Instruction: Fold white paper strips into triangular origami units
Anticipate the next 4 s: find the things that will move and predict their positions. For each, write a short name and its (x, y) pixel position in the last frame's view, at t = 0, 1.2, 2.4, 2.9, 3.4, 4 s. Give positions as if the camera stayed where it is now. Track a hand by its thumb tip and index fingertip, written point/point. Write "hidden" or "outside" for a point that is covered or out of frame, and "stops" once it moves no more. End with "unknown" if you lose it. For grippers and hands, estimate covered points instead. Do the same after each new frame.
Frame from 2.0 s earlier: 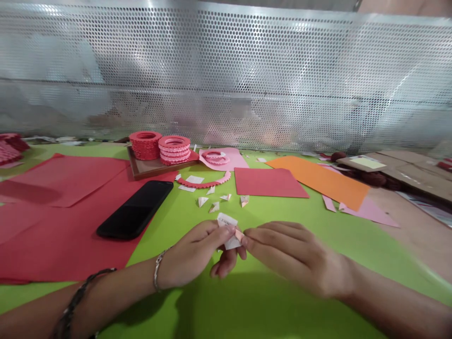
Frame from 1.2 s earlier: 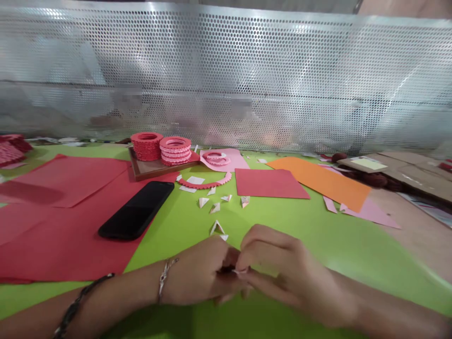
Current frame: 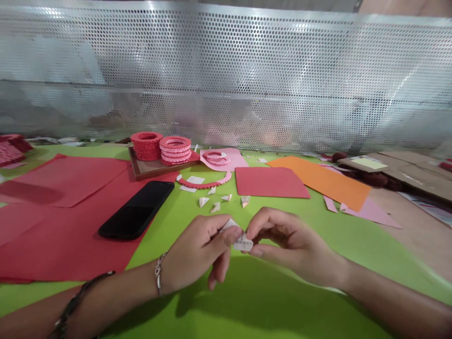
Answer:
left hand: (244, 229)/(232, 252) (248, 232)/(242, 262) (246, 239)/(244, 255) (247, 248)/(241, 263) (242, 237)/(232, 259) (243, 240)/(238, 263)
right hand: (250, 251)/(249, 243) (249, 245)/(248, 252) (254, 239)/(248, 245) (261, 243)/(259, 249) (248, 236)/(253, 249) (244, 254)/(258, 264)

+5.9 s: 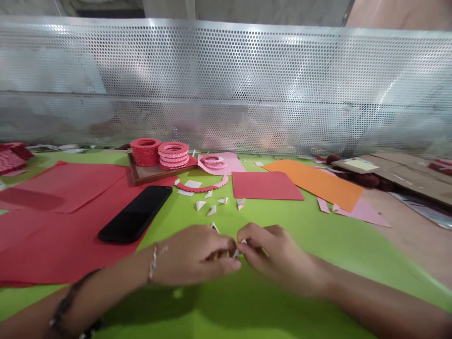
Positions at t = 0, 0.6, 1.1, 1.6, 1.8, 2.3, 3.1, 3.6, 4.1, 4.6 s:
small white folded paper unit: (239, 249) (235, 251) (235, 252) (236, 250) (240, 232) (240, 222) hidden hidden (233, 208) (233, 208)
white printed paper slip: (193, 185) (193, 185) (193, 185) (193, 185) (195, 178) (201, 160) (236, 219) (236, 227) (236, 227) (241, 234)
left hand: (235, 255)/(222, 264) (129, 215)/(129, 198) (134, 228)/(131, 198) (204, 175)/(203, 173) (201, 181)/(198, 180) (203, 152)/(202, 149) (231, 219)/(226, 234) (239, 222)/(238, 225) (233, 220)/(234, 224) (242, 229)/(242, 238)
right hand: (241, 244)/(240, 247) (236, 247)/(236, 254) (236, 249)/(239, 256) (238, 247)/(241, 252) (241, 231)/(242, 237) (244, 218)/(237, 215) (255, 225)/(242, 218) (246, 218)/(243, 221) (250, 230)/(252, 236) (245, 224)/(252, 232)

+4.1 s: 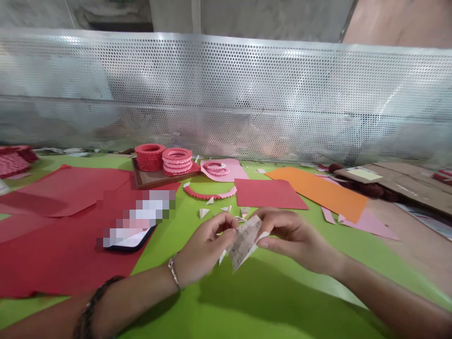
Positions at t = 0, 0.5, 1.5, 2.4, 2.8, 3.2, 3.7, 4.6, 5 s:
white printed paper slip: (245, 242) (250, 249) (245, 246) (249, 250) (250, 251) (247, 247) (245, 239) (246, 231) (254, 235)
left hand: (238, 231)/(239, 236) (247, 241)/(248, 251) (248, 241)/(247, 253) (250, 245)/(246, 254) (251, 244)/(244, 254) (248, 239)/(241, 251) (246, 230)/(237, 245) (236, 215)/(238, 209) (252, 251)/(249, 236)
right hand: (256, 244)/(259, 250) (251, 236)/(258, 245) (250, 223)/(256, 249) (249, 229)/(248, 258) (248, 235)/(237, 267) (243, 241)/(234, 271) (240, 247)/(257, 285) (256, 233)/(247, 236) (254, 241)/(250, 246)

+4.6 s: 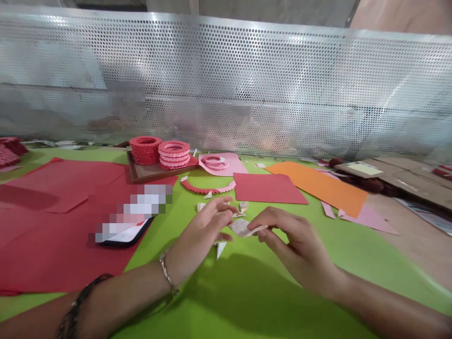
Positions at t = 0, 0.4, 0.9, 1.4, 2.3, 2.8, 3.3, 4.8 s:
white printed paper slip: (246, 228) (254, 232) (254, 237) (252, 231) (245, 233) (245, 223) (245, 215) (240, 237)
left hand: (235, 210)/(237, 204) (252, 248)/(249, 232) (248, 247)/(251, 229) (255, 256)/(252, 219) (244, 226)/(233, 241) (238, 223)/(230, 236) (235, 216)/(227, 229) (238, 231)/(238, 239)
right hand: (257, 229)/(247, 232) (254, 237)/(249, 243) (256, 227)/(243, 227) (254, 226)/(243, 224) (253, 219)/(256, 235) (255, 210)/(256, 213) (258, 203)/(262, 213) (254, 226)/(247, 221)

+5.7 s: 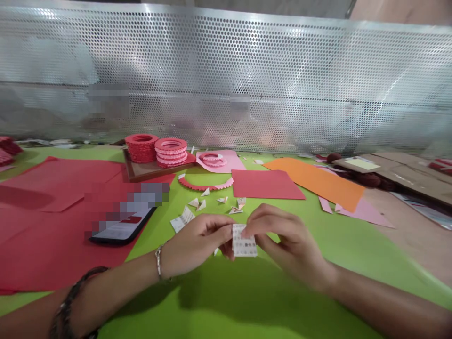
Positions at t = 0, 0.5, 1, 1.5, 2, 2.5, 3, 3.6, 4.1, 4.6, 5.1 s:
white printed paper slip: (244, 240) (240, 235) (243, 234) (242, 235) (243, 242) (241, 239) (242, 244) (232, 225) stops
left hand: (239, 230)/(245, 247) (244, 239)/(236, 252) (238, 231)/(232, 246) (236, 229)/(231, 249) (236, 233)/(225, 252) (237, 231)/(226, 259) (252, 239)/(252, 258) (240, 230)/(237, 222) (244, 234)/(236, 237) (239, 240)/(231, 246) (239, 232)/(231, 243)
right hand: (254, 232)/(242, 242) (246, 238)/(236, 223) (244, 223)/(245, 233) (241, 227)/(240, 240) (245, 230)/(249, 248) (244, 226)/(248, 245) (248, 229)/(242, 242) (256, 243)/(241, 247) (246, 228)/(250, 228) (242, 231)/(247, 226) (242, 230)/(248, 240)

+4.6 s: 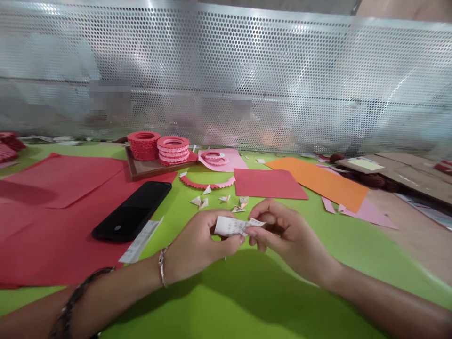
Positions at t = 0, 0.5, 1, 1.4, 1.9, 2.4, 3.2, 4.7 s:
white printed paper slip: (238, 226) (238, 225) (242, 228) (246, 228) (240, 239) (239, 240) (244, 242) (241, 256)
left hand: (243, 239)/(234, 244) (243, 231)/(234, 242) (241, 235)/(234, 241) (242, 227)/(241, 238) (244, 226)/(236, 246) (243, 228)/(244, 240) (246, 230)/(245, 247) (241, 238)/(235, 256)
right hand: (246, 230)/(251, 225) (245, 229)/(252, 240) (241, 240)/(239, 231) (255, 222)/(258, 225) (256, 241)/(254, 253) (245, 264)/(242, 250) (245, 233)/(249, 255) (242, 243)/(250, 266)

